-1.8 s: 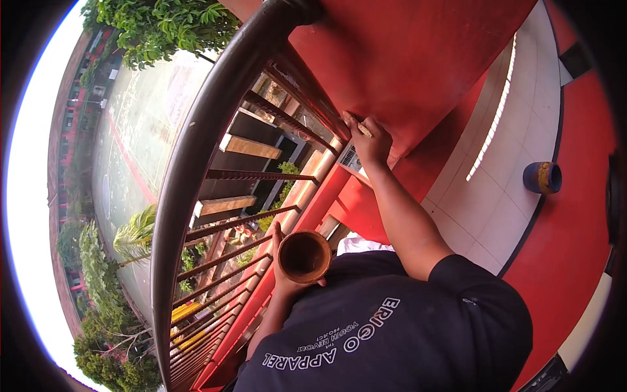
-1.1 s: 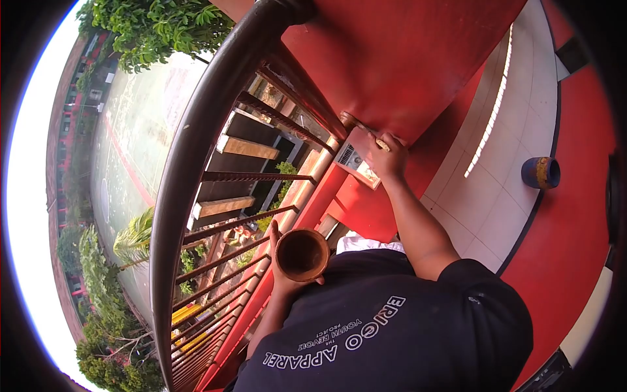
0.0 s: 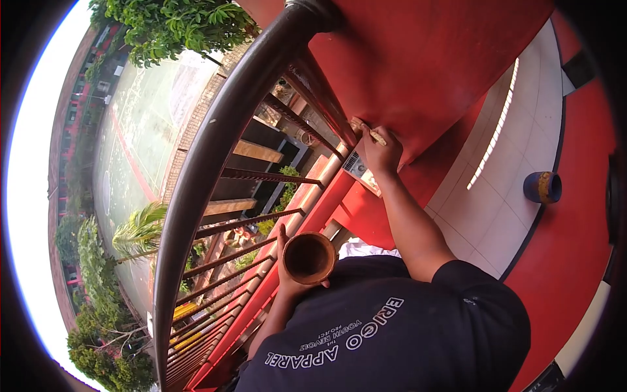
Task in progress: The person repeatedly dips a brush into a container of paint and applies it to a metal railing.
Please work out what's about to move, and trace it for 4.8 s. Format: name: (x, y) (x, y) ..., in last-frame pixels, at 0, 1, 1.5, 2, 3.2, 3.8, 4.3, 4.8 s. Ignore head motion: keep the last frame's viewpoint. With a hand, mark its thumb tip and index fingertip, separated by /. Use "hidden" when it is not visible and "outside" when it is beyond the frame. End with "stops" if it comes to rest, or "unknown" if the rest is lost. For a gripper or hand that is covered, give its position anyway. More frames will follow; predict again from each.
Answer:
small cup of brown paint: (309, 259) (308, 258) (309, 260) (308, 278) (302, 285) (309, 286) (309, 289) (311, 292)
paintbrush with cream handle: (368, 131) (377, 143) (380, 150) (384, 165) (383, 149) (388, 151) stops
left hand: (335, 284)/(276, 224) (334, 284)/(271, 226) (341, 290)/(285, 224) (331, 304)/(301, 248) (319, 310)/(288, 257) (327, 310)/(316, 267) (329, 312)/(322, 273) (328, 315)/(321, 274)
right hand: (363, 128)/(371, 136) (380, 146)/(389, 156) (377, 148)/(385, 158) (385, 158)/(386, 166) (380, 145)/(386, 153) (385, 147)/(386, 153) (389, 145)/(384, 149) (394, 152)/(388, 156)

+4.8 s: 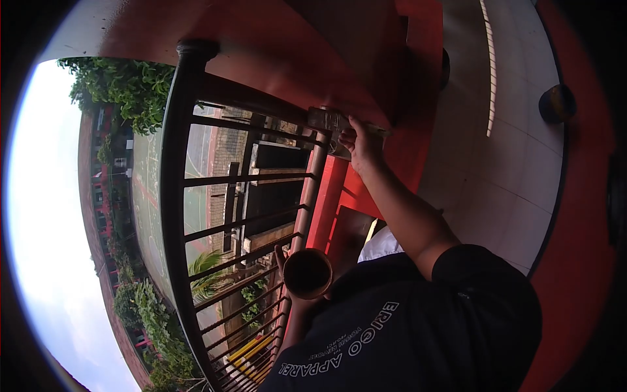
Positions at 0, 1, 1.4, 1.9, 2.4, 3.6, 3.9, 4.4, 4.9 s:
small cup of brown paint: (308, 273) (306, 277) (305, 276) (306, 276) (307, 277) (305, 278) (304, 276) (308, 280) (309, 286)
paintbrush with cream handle: (349, 120) (351, 121) (359, 125) (361, 123) (348, 119) (354, 141) (360, 134) stops
left hand: (327, 293)/(319, 256) (330, 294)/(303, 257) (329, 293)/(293, 258) (329, 290)/(300, 258) (325, 291)/(313, 259) (330, 283)/(319, 262) (325, 281)/(319, 260) (333, 294)/(313, 259) (335, 300)/(310, 266)
right hand: (354, 117)/(352, 123) (345, 122)/(352, 127) (354, 122)/(357, 130) (357, 117)/(359, 124) (344, 117)/(351, 123) (347, 135)/(353, 143) (352, 130)/(356, 135) stops

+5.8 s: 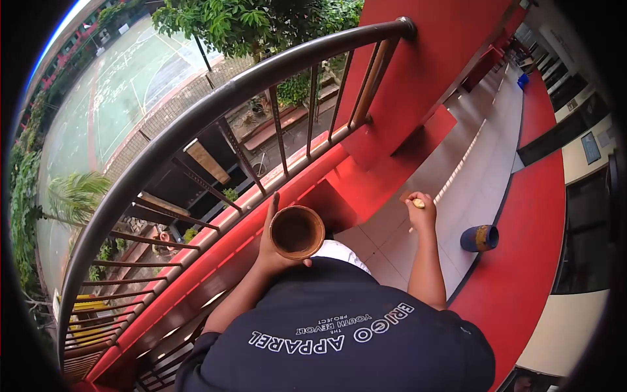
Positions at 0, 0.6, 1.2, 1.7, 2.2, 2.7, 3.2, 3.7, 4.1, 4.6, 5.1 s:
small cup of brown paint: (297, 233) (269, 256) (266, 249) (259, 254) (247, 258) (250, 255) (253, 249) (259, 239) (264, 232) (301, 192) (315, 166)
paintbrush with cream handle: (416, 202) (416, 211) (378, 192) (247, 255) (231, 259) (256, 236) (274, 237) (287, 228) (316, 217) (369, 171) (379, 157)
left hand: (314, 268)/(270, 194) (285, 292)/(248, 216) (284, 285)/(247, 211) (283, 284)/(230, 219) (275, 284)/(215, 226) (277, 280)/(217, 224) (279, 269)/(219, 219) unknown
right hand: (408, 201)/(412, 200) (407, 211)/(414, 209) (383, 195)/(386, 182) (247, 256)/(240, 251) (229, 264)/(225, 260) (256, 235)/(253, 227) (275, 235)/(275, 225) (294, 220)/(293, 213) (325, 208)/(321, 204) (378, 160)/(375, 157) (390, 149)/(386, 148)

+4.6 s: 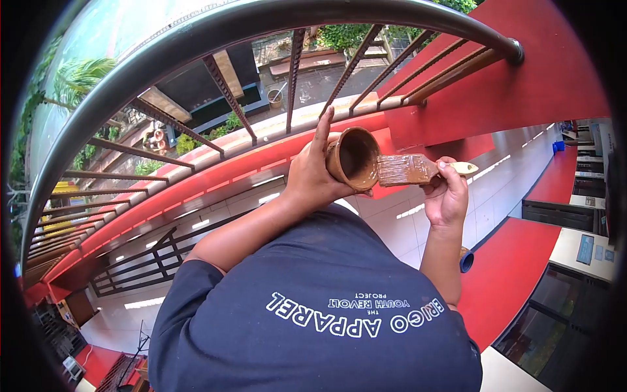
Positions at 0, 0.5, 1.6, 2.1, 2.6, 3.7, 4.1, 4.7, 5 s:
small cup of brown paint: (354, 159) (378, 136) (328, 162) (335, 162) (342, 165) (333, 172) (332, 173) (337, 169) (332, 172)
paintbrush with cream handle: (429, 170) (437, 156) (411, 130) (418, 126) (428, 111) (427, 114) (410, 125) (424, 121) (426, 116)
left hand: (366, 189)/(323, 106) (395, 176)/(352, 92) (343, 191)/(315, 132) (351, 187)/(320, 135) (358, 191)/(327, 137) (345, 202)/(320, 140) (345, 202)/(321, 142) (350, 199)/(325, 138) (346, 200)/(318, 140)
right hand: (444, 164)/(442, 160) (450, 154)/(448, 151) (408, 134)/(409, 132) (418, 124)/(423, 122) (426, 110)/(430, 110) (426, 116)/(428, 115) (409, 125)/(414, 123) (421, 122)/(426, 119) (424, 116)/(429, 113)

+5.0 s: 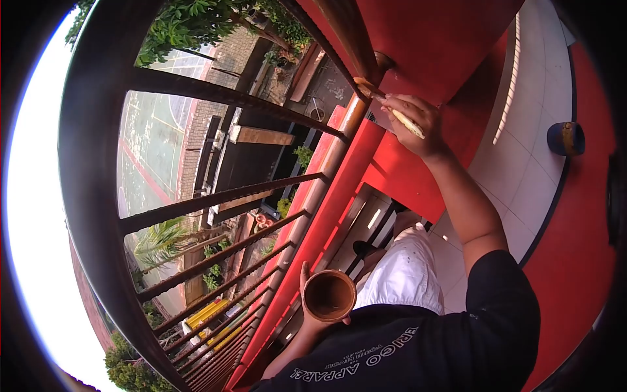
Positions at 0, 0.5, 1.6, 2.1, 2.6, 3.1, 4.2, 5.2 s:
small cup of brown paint: (329, 296) (330, 294) (325, 305) (323, 309) (321, 312) (320, 315) (322, 310) (323, 309)
paintbrush with cream handle: (390, 108) (406, 104) (389, 126) (359, 115) (354, 117) (362, 149) (362, 202) (366, 176)
left hand: (353, 322)/(303, 265) (355, 320)/(305, 262) (347, 331)/(301, 275) (348, 332)/(295, 280) (346, 338)/(308, 282) (346, 340)/(294, 279) stops
right hand: (389, 108)/(389, 101) (406, 108)/(407, 102) (379, 131)/(380, 125) (362, 126)/(353, 120) (354, 120)/(347, 115) (366, 149)/(355, 144) (364, 196)/(364, 190) (369, 174)/(371, 168)

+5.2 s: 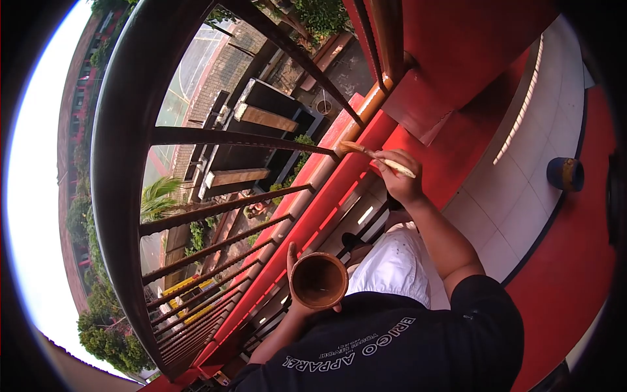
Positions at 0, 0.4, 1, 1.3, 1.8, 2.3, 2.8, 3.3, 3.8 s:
small cup of brown paint: (318, 280) (320, 286) (314, 296) (313, 301) (289, 315) (276, 326) (246, 344) (240, 345) (233, 344)
paintbrush with cream handle: (378, 158) (370, 168) (374, 156) (365, 132) (354, 125) (343, 149) (340, 175) (427, 273) (433, 266)
left hand: (339, 312)/(296, 246) (340, 315)/(294, 250) (337, 325)/(290, 259) (328, 326)/(293, 264) (319, 342)/(257, 282) (311, 349)/(236, 296) (275, 363)/(212, 318) (258, 367)/(216, 313) (252, 368)/(208, 311)
right hand: (381, 156)/(384, 150) (372, 166)/(374, 161) (373, 154)/(376, 150) (360, 132)/(362, 129) (347, 127)/(346, 120) (341, 153)/(333, 148) (339, 177)/(339, 170) (428, 278)/(437, 269) (414, 260)/(428, 270)

